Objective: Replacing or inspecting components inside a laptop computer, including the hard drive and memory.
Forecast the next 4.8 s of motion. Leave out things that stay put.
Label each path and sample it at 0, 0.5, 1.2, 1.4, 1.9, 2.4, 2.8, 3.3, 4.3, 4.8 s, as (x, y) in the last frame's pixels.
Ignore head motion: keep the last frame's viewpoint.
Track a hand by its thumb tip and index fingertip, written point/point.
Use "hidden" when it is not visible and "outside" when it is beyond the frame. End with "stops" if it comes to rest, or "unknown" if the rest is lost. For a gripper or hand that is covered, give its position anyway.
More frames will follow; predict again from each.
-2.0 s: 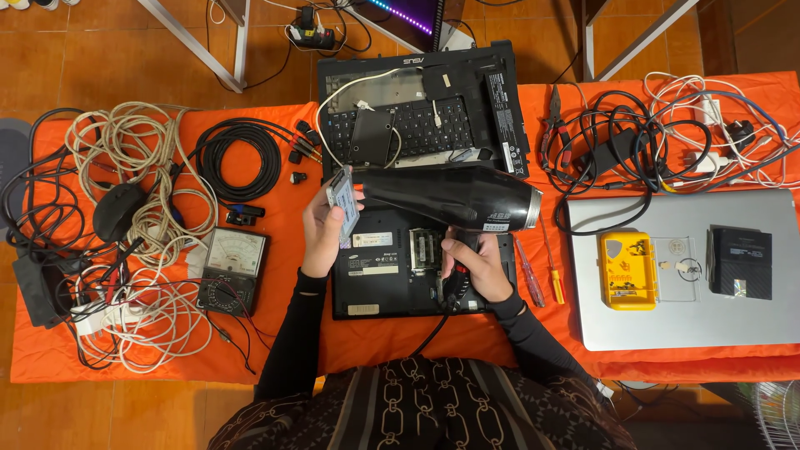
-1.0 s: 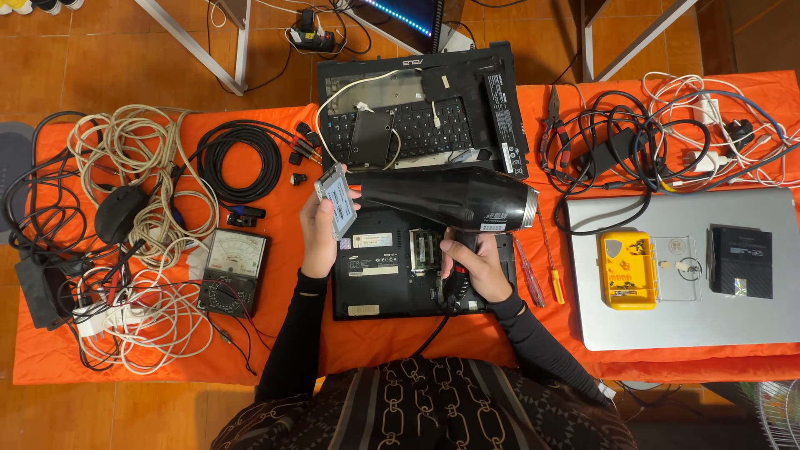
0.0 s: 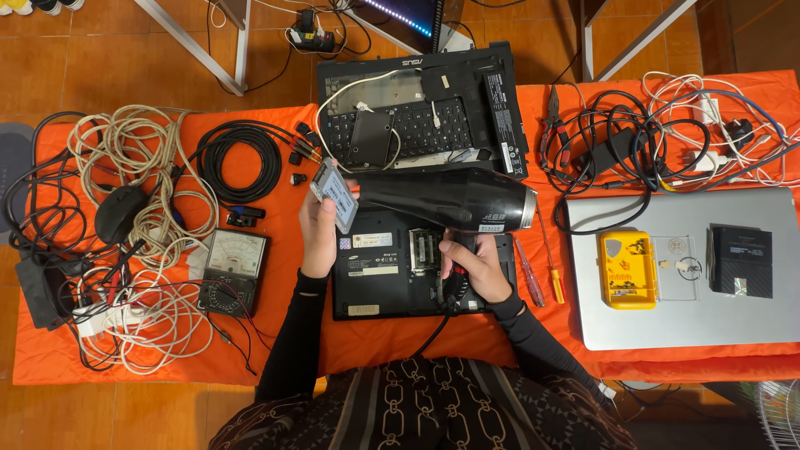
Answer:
silver solid-state drive: (335, 195) (334, 189) (327, 189) (323, 187) (326, 185) (324, 185) (326, 187) (321, 186) (323, 189) (337, 196)
left hand: (328, 202)/(337, 167) (335, 204)/(319, 162) (344, 210)/(304, 167) (341, 208)/(296, 167) (346, 209)/(304, 167) (346, 207)/(303, 167) (346, 208)/(303, 165) (328, 206)/(293, 166) (324, 208)/(296, 164) (336, 213)/(331, 169)

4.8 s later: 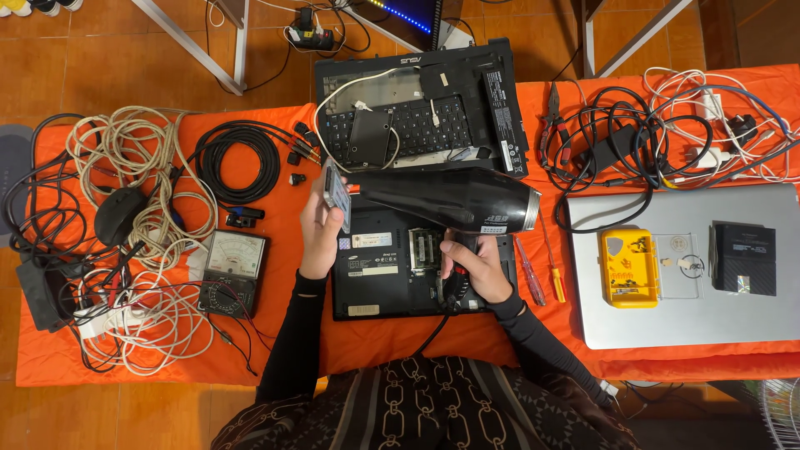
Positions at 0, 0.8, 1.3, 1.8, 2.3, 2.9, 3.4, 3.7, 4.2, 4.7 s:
left hand: (335, 212)/(330, 167) (336, 209)/(331, 164) (332, 207)/(331, 165) (333, 211)/(338, 169) (331, 211)/(333, 166) (322, 208)/(327, 169) (317, 205)/(324, 167) (308, 201)/(317, 165) (315, 205)/(310, 163) (358, 215)/(334, 164)

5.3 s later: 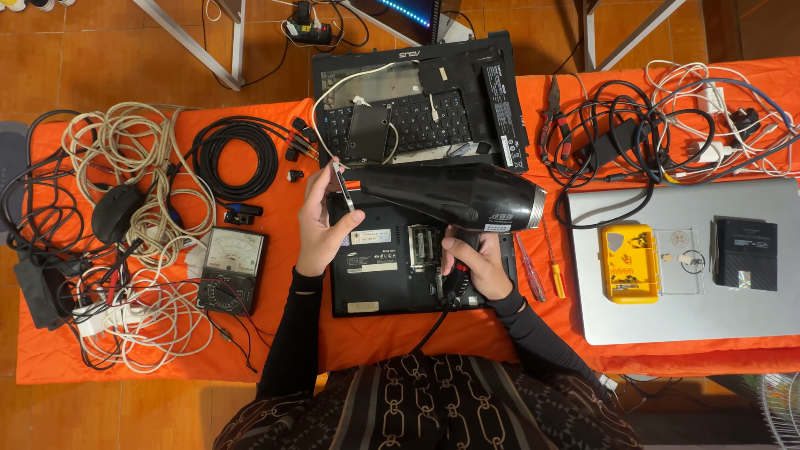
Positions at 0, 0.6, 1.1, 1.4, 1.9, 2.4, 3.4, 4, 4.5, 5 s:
silver solid-state drive: (341, 185) (340, 185) (339, 185) (339, 185) (341, 190) (332, 183) (322, 174) (319, 195) (332, 200) (342, 189)
left hand: (362, 212)/(335, 159) (362, 213)/(335, 159) (359, 212)/(334, 160) (358, 211)/(333, 160) (355, 211)/(330, 161) (352, 205)/(317, 162) (288, 186)/(315, 154) (307, 187)/(316, 154) (340, 201)/(325, 166) (353, 205)/(331, 157)

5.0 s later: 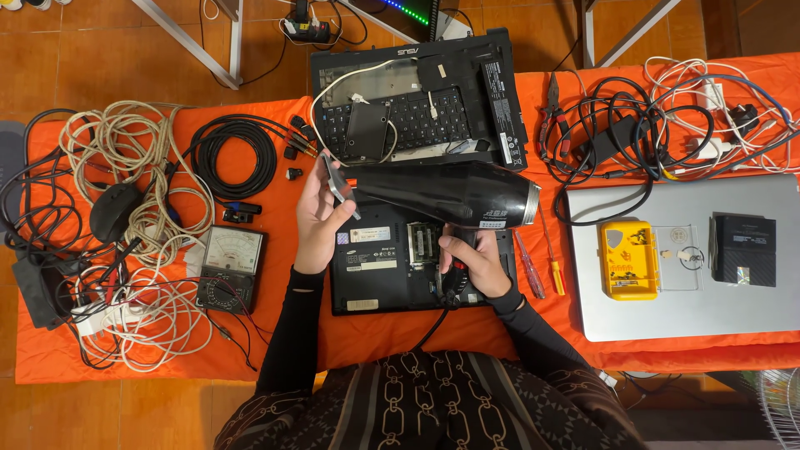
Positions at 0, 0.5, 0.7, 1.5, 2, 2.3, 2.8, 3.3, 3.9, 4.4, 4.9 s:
silver solid-state drive: (340, 186) (345, 186) (351, 191) (305, 184) (307, 186) (306, 193) (311, 196) (318, 190) (337, 198) stops
left hand: (352, 203)/(329, 154) (359, 208)/(332, 156) (364, 216)/(341, 163) (299, 208)/(287, 155) (300, 208)/(292, 158) (301, 207)/(297, 168) (314, 189)/(307, 173) (296, 183)/(288, 151) (312, 196)/(324, 156) stops

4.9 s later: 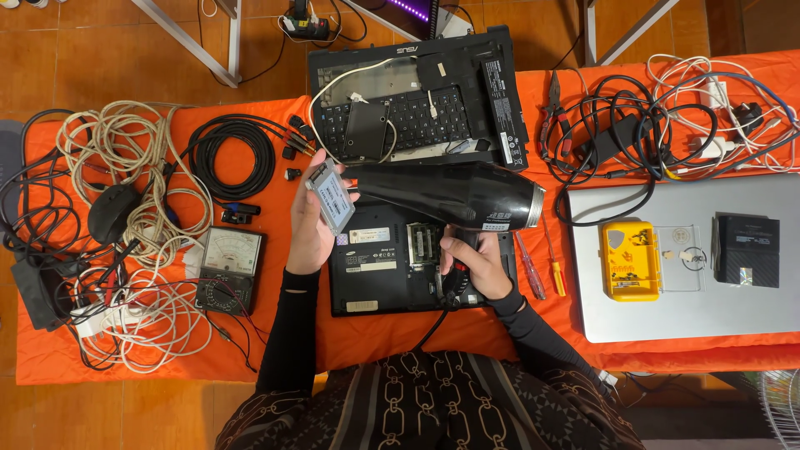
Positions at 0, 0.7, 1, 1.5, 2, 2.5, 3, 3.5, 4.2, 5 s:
black hair dryer: (468, 195) (468, 195) (468, 195) (467, 194) (467, 195) (468, 194) (465, 195) (463, 186) (376, 142) (262, 109)
silver solid-state drive: (330, 196) (329, 196) (329, 196) (330, 196) (333, 198) (338, 195) (330, 198) (314, 182) (197, 180) (213, 175)
left hand: (308, 195)/(323, 154) (307, 194)/(319, 155) (306, 193)/(319, 155) (308, 196)/(319, 156) (333, 206)/(321, 157) (344, 209)/(327, 158) (319, 211)/(317, 159) (312, 205)/(281, 155) (154, 213)/(162, 149) (163, 202)/(185, 137)
right hand: (446, 240)/(445, 247) (446, 240)/(445, 245) (446, 240)/(443, 246) (444, 240)/(443, 247) (445, 241)/(444, 249) (445, 240)/(445, 249) (444, 240)/(443, 250) (445, 234)/(443, 237) (363, 194)/(369, 208) (275, 132)/(263, 142)

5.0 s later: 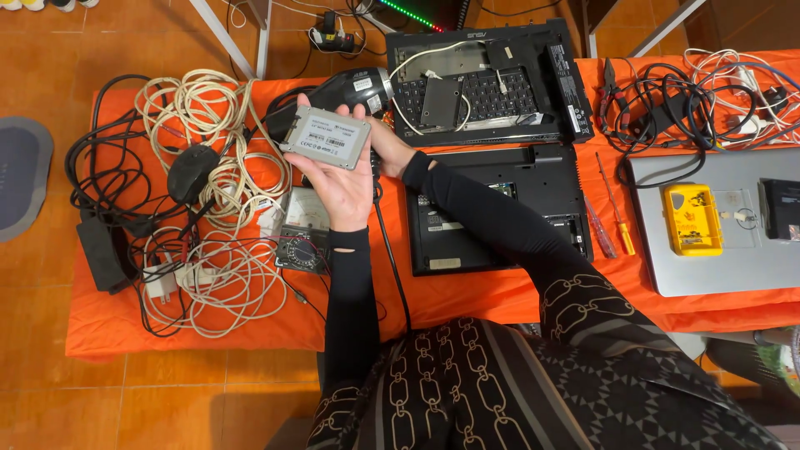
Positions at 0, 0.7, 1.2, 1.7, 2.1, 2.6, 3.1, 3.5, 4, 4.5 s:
silver solid-state drive: (326, 138) (344, 133) (460, 137) (500, 167) (509, 170) (510, 176) (508, 166) (497, 179) (491, 188) (492, 189)
left hand: (284, 158)/(300, 102) (303, 149)/(319, 98) (423, 120)/(465, 106) (479, 151)/(494, 128) (509, 172)/(505, 133) (515, 186)/(505, 138) (485, 167)/(493, 148) (475, 157)/(470, 122) (468, 151)/(467, 129) (477, 155)/(473, 142)
right hand: (354, 117)/(338, 129) (385, 151)/(378, 149) (482, 191)/(496, 109) (497, 208)/(516, 131) (503, 212)/(521, 132) (503, 216)/(519, 138) (504, 209)/(538, 132) (499, 213)/(509, 148) (494, 220)/(494, 165) (496, 220)/(493, 166)

